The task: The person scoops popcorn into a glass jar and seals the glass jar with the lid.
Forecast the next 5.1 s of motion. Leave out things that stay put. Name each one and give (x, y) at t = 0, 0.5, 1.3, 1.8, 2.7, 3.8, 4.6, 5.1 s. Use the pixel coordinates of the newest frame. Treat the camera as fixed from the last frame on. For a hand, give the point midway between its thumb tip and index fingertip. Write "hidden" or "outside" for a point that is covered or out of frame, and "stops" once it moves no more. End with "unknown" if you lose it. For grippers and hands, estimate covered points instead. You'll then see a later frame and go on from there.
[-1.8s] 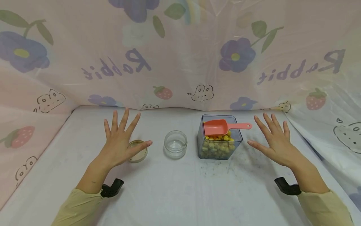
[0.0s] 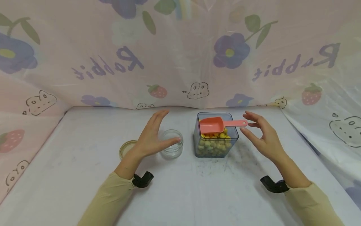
pink plastic scoop: (218, 125) (218, 125) (218, 125) (218, 125) (218, 125) (228, 119) (233, 118) (231, 119)
left hand: (176, 125) (189, 124) (205, 126) (208, 125) stops
right hand: (246, 122) (242, 120) (239, 122) (238, 123) (238, 125) (248, 115) (252, 111) (246, 113)

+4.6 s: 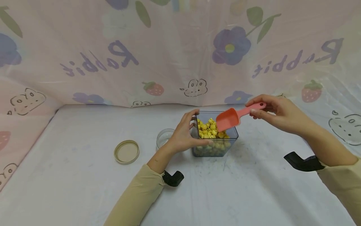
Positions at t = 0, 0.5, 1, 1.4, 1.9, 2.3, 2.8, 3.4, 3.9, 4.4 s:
pink plastic scoop: (234, 117) (231, 118) (227, 119) (227, 119) (223, 123) (225, 124) (220, 127) (221, 126) (223, 123) (225, 123)
right hand: (252, 110) (247, 113) (241, 113) (242, 113) (241, 118) (242, 121) (237, 126) (238, 126) (241, 124) (244, 125)

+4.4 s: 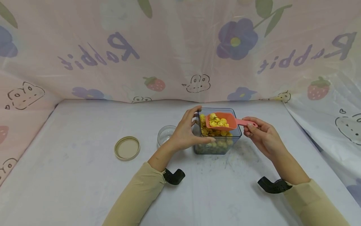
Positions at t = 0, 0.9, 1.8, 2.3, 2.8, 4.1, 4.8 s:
pink plastic scoop: (228, 121) (229, 118) (224, 117) (213, 115) (203, 114) (195, 120) (191, 121)
left hand: (210, 123) (210, 122) (189, 121) (175, 128) (171, 136) stops
right hand: (248, 123) (250, 121) (246, 117) (237, 114) (226, 112) (214, 115) (208, 116)

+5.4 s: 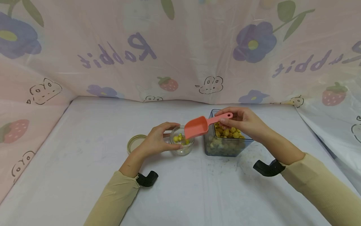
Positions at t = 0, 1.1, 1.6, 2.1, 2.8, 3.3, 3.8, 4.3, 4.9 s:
pink plastic scoop: (203, 125) (218, 115) (230, 114) (240, 116) (249, 120) (251, 121) (249, 122) (252, 118) (244, 126)
left hand: (182, 137) (183, 137) (188, 132) (198, 127) (211, 126) (219, 125) stops
right hand: (221, 119) (241, 114) (255, 115) (264, 119) (272, 122) (275, 121) (272, 121) (274, 116) (263, 121)

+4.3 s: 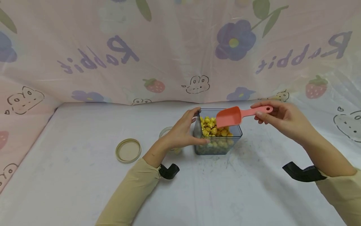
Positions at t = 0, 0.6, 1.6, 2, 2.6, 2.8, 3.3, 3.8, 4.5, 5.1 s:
pink plastic scoop: (237, 116) (230, 123) (223, 123) (219, 125) (221, 124) (223, 123) (224, 122) (226, 121) (227, 121) (227, 116)
right hand: (257, 112) (247, 117) (240, 121) (235, 122) (238, 121) (241, 121) (243, 122) (246, 122) (247, 123) (248, 118)

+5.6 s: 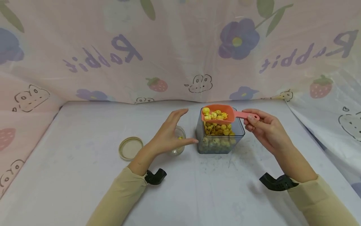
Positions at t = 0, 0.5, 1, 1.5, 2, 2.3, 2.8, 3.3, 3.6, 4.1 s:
pink plastic scoop: (227, 114) (222, 113) (217, 113) (211, 115) (204, 115) (201, 116) (198, 119) (197, 120) stops
left hand: (194, 126) (183, 130) (176, 134) (173, 137) stops
right hand: (249, 116) (244, 114) (239, 112) (233, 113) (225, 113) (221, 114) (217, 115) (216, 115) (215, 116) (212, 116)

